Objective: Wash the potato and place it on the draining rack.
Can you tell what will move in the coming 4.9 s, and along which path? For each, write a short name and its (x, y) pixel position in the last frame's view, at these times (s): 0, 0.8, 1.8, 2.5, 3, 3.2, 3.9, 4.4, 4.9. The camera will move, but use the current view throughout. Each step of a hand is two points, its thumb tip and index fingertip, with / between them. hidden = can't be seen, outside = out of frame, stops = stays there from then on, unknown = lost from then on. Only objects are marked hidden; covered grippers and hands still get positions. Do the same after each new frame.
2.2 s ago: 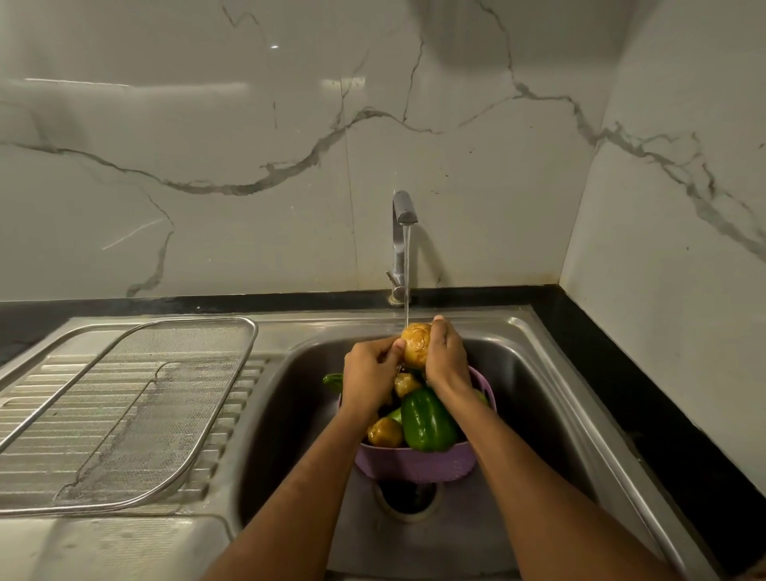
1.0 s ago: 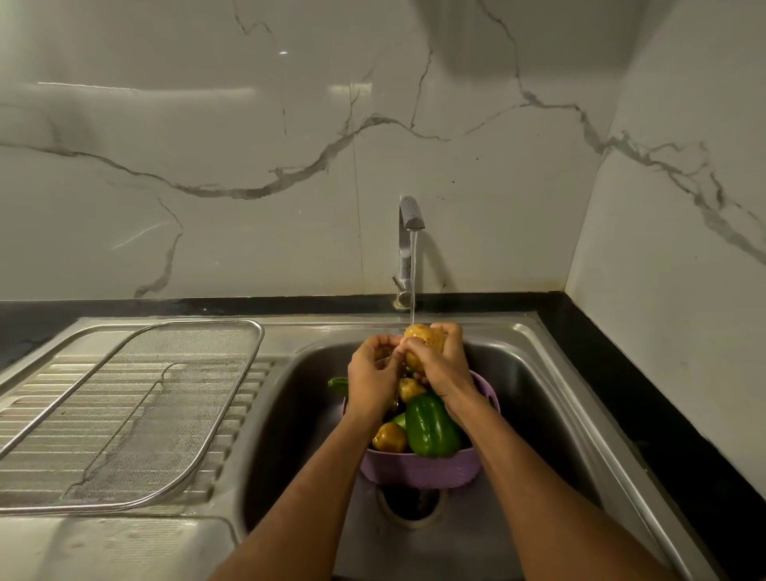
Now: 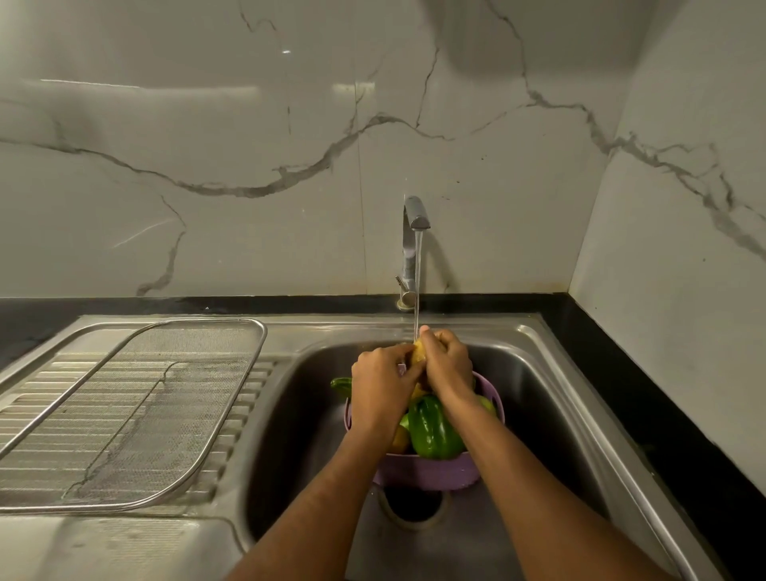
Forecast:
large yellow-brown potato: (420, 353) (422, 355) hidden (413, 348) (419, 347) (421, 346) (430, 344) (414, 347) (398, 349)
left hand: (423, 353)/(422, 347) (419, 359)/(417, 344) (426, 338)/(435, 328) (403, 314)/(420, 318) (429, 331)/(437, 341) (408, 333)/(424, 338) (440, 339)/(440, 322) (400, 328)/(414, 337) (390, 334)/(408, 345)
right hand: (428, 327)/(422, 344) (427, 330)/(423, 342) (440, 330)/(418, 342) (437, 320)/(421, 331) (428, 336)/(411, 345) (421, 324)/(401, 342) (459, 316)/(426, 339) (411, 323)/(417, 323) (403, 328)/(414, 310)

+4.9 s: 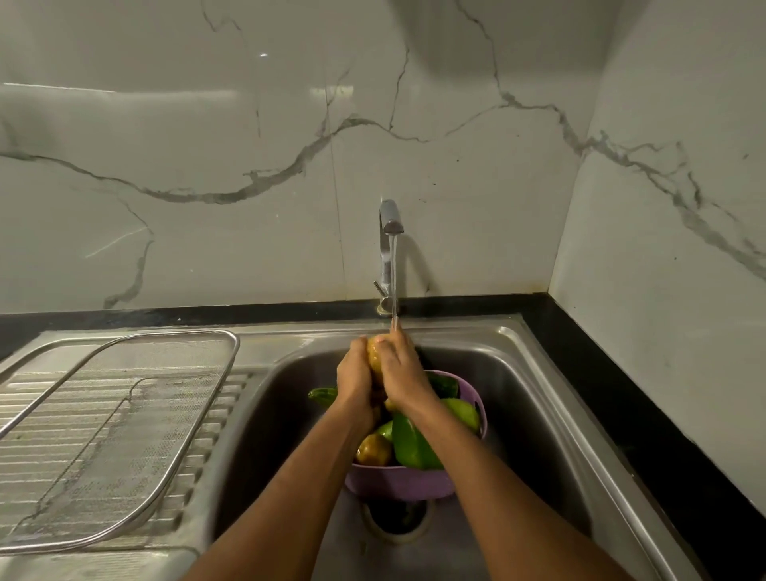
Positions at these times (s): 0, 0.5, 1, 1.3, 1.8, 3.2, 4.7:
large yellow-brown potato: (377, 356) (378, 354) (385, 361) (377, 357) (391, 361) (380, 383) (62, 483)
left hand: (368, 341)/(387, 351) (360, 342)/(394, 364) (369, 346)/(395, 373) (358, 344)/(390, 366) (376, 339)/(385, 341) (391, 388)/(378, 358) (88, 478)/(95, 412)
right hand: (381, 334)/(393, 315) (368, 357)/(381, 330) (394, 327)/(389, 342) (375, 358)/(381, 333) (407, 327)/(394, 347) (407, 352)/(395, 384) (369, 393)/(366, 388)

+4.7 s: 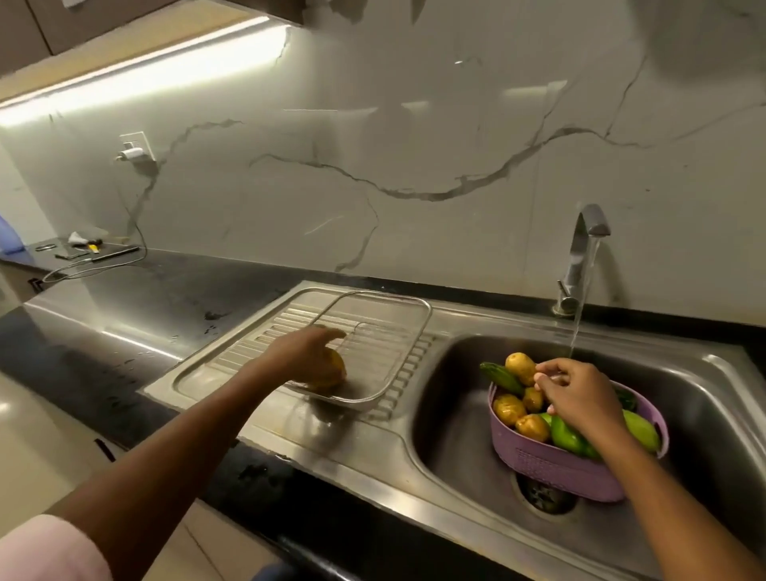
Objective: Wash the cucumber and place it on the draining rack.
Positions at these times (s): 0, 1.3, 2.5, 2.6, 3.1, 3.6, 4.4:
small green cucumber: (503, 377) (571, 361) (568, 354) (568, 355) (573, 343) stops
left hand: (342, 370)/(345, 332) (564, 324)/(583, 340) (564, 331)/(583, 345) (557, 327)/(579, 342) (577, 344)/(585, 343) (556, 333)/(575, 337) (567, 341)/(560, 319)
right hand: (537, 375)/(534, 371) (590, 340)/(578, 346) (593, 340)/(579, 350) (593, 340)/(581, 350) (586, 335)/(566, 337) (573, 340)/(576, 325) (582, 340)/(563, 335)

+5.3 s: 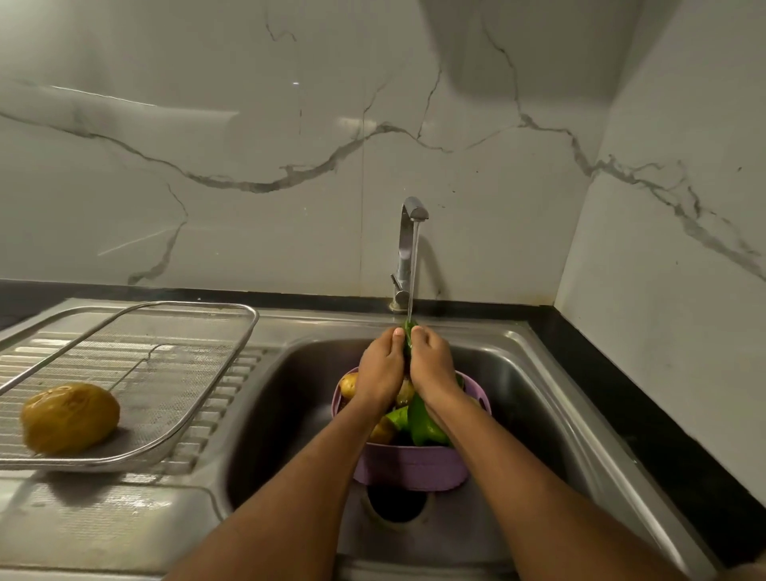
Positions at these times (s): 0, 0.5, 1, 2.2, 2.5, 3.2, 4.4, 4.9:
small green cucumber: (408, 340) (407, 356) (407, 353) (407, 347) (414, 337) (390, 338) (397, 345) (397, 336)
left hand: (401, 329)/(415, 331) (400, 333)/(410, 326) (402, 331)/(409, 318) (398, 325)/(417, 336) (421, 335)/(432, 328) (378, 319)/(385, 314) (386, 347)/(386, 326) (391, 334)/(387, 318)
right hand: (417, 327)/(403, 329) (411, 327)/(400, 330) (410, 314)/(400, 330) (424, 320)/(417, 352) (435, 317)/(429, 330) (385, 347)/(386, 319) (399, 345)/(400, 323) (414, 319)/(398, 348)

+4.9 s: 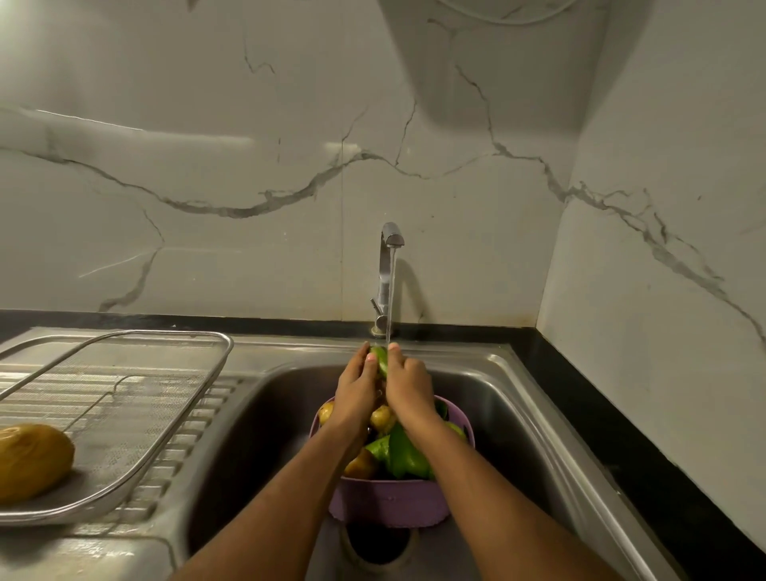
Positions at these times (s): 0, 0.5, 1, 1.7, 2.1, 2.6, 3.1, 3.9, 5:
small green cucumber: (379, 362) (383, 357) (388, 371) (388, 371) (385, 368) (388, 369) (385, 368) (396, 350) (385, 358)
left hand: (373, 359)/(369, 343) (379, 378)/(366, 339) (360, 376)/(382, 392) (370, 354)/(397, 387) (372, 355)/(398, 389) (371, 355)/(400, 388) (370, 356)/(395, 389) (400, 372)/(399, 347) (389, 374)/(395, 358)
right hand: (397, 344)/(380, 374) (386, 364)/(386, 352) (393, 352)/(389, 344) (393, 342)/(379, 348) (389, 342)/(376, 349) (395, 344)/(383, 356) (393, 343)/(380, 364) (414, 332)/(389, 344) (386, 348)/(381, 353)

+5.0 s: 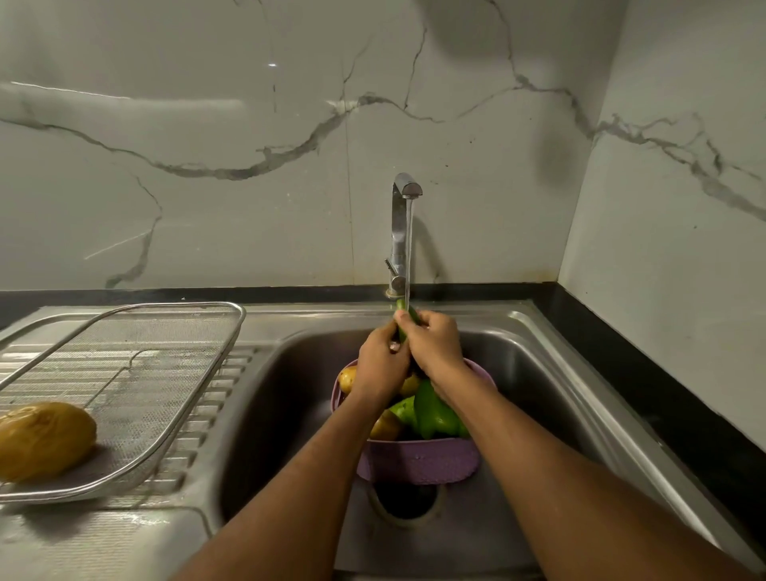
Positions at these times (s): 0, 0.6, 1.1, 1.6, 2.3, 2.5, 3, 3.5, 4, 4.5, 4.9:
small green cucumber: (402, 321) (403, 320) (405, 328) (415, 334) (422, 324) (426, 323) (410, 328) (411, 321) (418, 311) (398, 325) (353, 309)
left hand: (407, 337)/(412, 321) (405, 341)/(410, 322) (407, 333)/(412, 317) (404, 325)/(421, 321) (421, 322)/(423, 332) (410, 322)/(426, 334) (382, 321)/(399, 348) (404, 330)/(417, 321) (404, 316)/(411, 318) (391, 314)/(397, 302) (330, 304)/(336, 294)
right hand: (403, 310)/(398, 316) (396, 318)/(392, 321) (409, 314)/(399, 308) (423, 302)/(406, 315) (427, 303)/(423, 318) (428, 303)/(422, 314) (404, 308)/(410, 313) (421, 301)/(412, 296) (434, 284)/(411, 309) (409, 301)/(396, 313) (366, 302)/(367, 311)

